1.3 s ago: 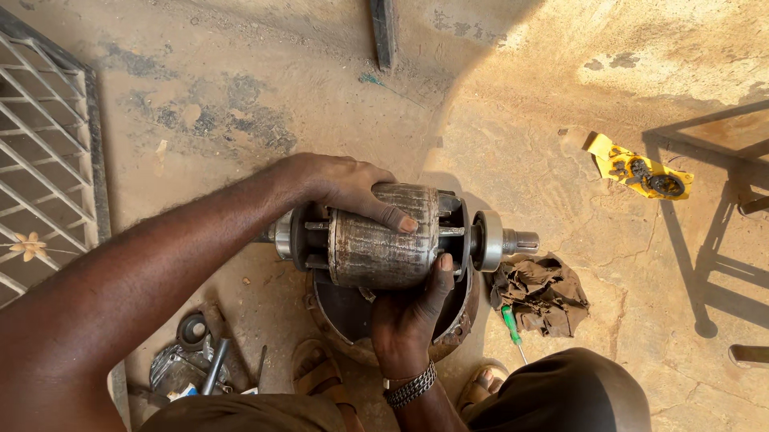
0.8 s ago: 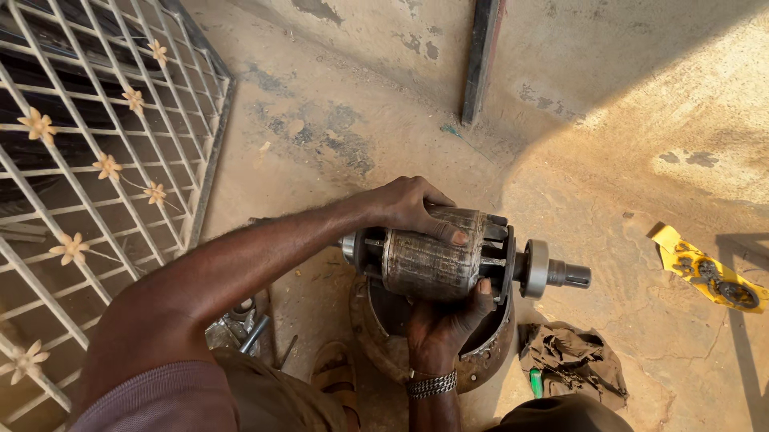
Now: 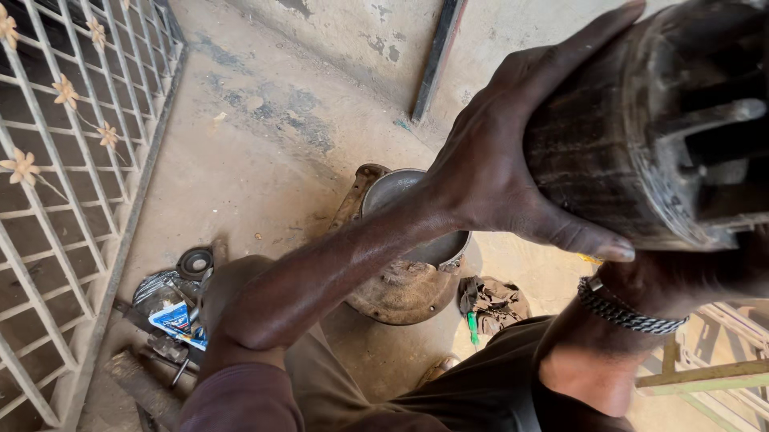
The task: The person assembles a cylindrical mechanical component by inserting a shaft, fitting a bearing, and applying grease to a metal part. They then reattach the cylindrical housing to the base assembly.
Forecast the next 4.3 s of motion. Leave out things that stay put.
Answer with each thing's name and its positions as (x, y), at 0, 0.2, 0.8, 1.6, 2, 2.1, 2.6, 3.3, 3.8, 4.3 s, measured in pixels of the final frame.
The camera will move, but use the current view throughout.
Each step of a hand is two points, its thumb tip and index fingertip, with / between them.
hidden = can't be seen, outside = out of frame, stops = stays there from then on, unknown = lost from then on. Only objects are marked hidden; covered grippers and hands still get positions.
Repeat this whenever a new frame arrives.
metal motor rotor with shaft and bearings: (637, 132) (609, 125) (522, 147) (485, 149) (479, 160) (475, 162) (465, 175) (459, 178) (453, 207) (440, 206)
left hand: (598, 266)/(607, 32) (574, 243)/(545, 49) (491, 214)/(452, 79) (449, 196)/(430, 97) (439, 197)/(427, 110) (439, 198)/(427, 113) (430, 198)/(424, 120) (433, 208)/(414, 131) (425, 224)/(424, 148) (399, 171)/(417, 153)
right hand: outside/(734, 115) (739, 200)/(726, 140) (616, 214)/(617, 190) (511, 165)/(566, 124) (497, 173)/(554, 139) (494, 176)/(551, 143) (480, 190)/(544, 157) (481, 192)/(532, 155) (471, 244)/(534, 207) (452, 225)/(514, 191)

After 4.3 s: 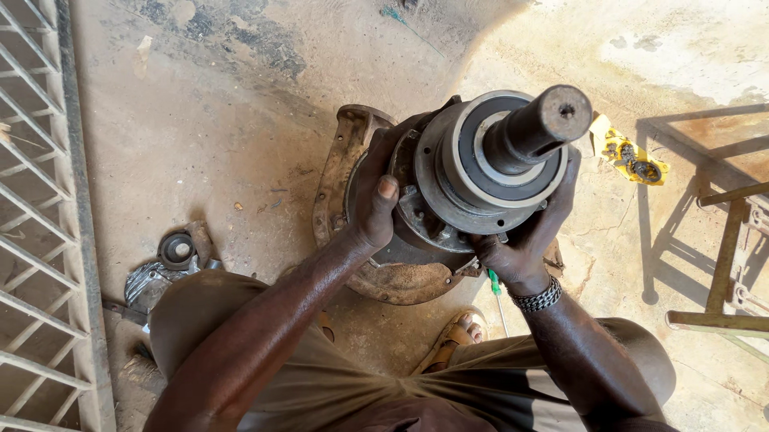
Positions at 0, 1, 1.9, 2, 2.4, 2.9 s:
metal motor rotor with shaft and bearings: (454, 182) (460, 169) (463, 155) (465, 156) (452, 172) (455, 137)
left hand: (388, 183)/(415, 117) (399, 176)/(395, 122) (425, 183)/(400, 118) (428, 182)/(405, 116) (132, 271)/(113, 184) (311, 294)/(316, 268)
right hand: (472, 225)/(564, 158) (497, 207)/(517, 85) (516, 147)/(532, 65) (519, 145)/(531, 65) (531, 192)/(551, 67) (602, 105)/(544, 77)

